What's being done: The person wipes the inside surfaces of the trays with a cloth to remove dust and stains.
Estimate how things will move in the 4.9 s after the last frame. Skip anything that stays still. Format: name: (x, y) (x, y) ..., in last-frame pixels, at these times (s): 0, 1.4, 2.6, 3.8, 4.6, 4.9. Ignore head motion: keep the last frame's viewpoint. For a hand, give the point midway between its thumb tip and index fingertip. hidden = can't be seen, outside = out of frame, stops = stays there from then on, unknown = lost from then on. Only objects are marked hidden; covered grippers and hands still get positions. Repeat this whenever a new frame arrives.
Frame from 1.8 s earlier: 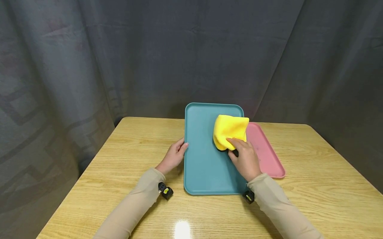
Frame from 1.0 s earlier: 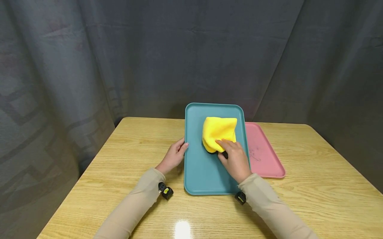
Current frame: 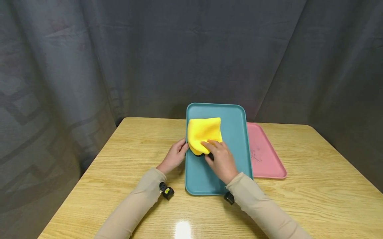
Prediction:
yellow cloth: (204, 135) (203, 137) (220, 137) (232, 137) (230, 138) (225, 138)
right hand: (205, 150) (204, 152) (221, 151) (233, 152) (229, 153) (225, 154)

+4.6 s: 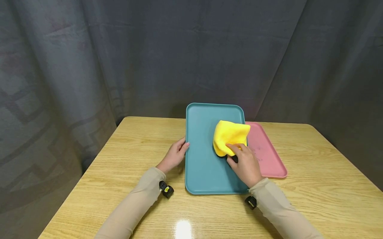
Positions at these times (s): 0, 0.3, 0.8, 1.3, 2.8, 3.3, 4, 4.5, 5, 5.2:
yellow cloth: (230, 137) (225, 138) (216, 138) (209, 139) (201, 141) (202, 142) (203, 144) (206, 145) (215, 144) (219, 144)
right hand: (229, 153) (225, 153) (217, 153) (210, 155) (200, 158) (200, 159) (203, 160) (207, 160) (216, 160) (221, 159)

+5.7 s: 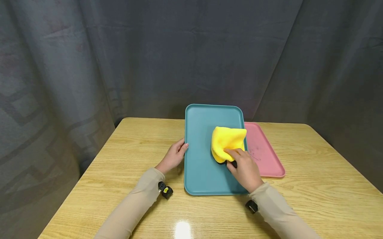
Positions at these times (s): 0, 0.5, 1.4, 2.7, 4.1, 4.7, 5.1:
yellow cloth: (228, 143) (231, 143) (226, 146) (204, 149) (200, 151) (201, 152) (205, 153)
right hand: (228, 158) (232, 158) (226, 162) (205, 166) (198, 168) (201, 169) (205, 169)

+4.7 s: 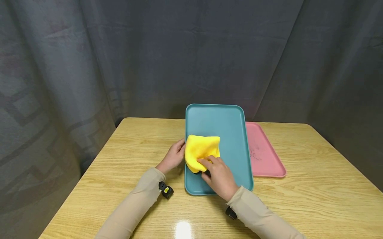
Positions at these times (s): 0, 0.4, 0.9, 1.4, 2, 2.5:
yellow cloth: (202, 152) (205, 153) (214, 152) (221, 152) (232, 151) (234, 152)
right hand: (201, 169) (205, 169) (215, 168) (223, 168) (233, 167) (235, 168)

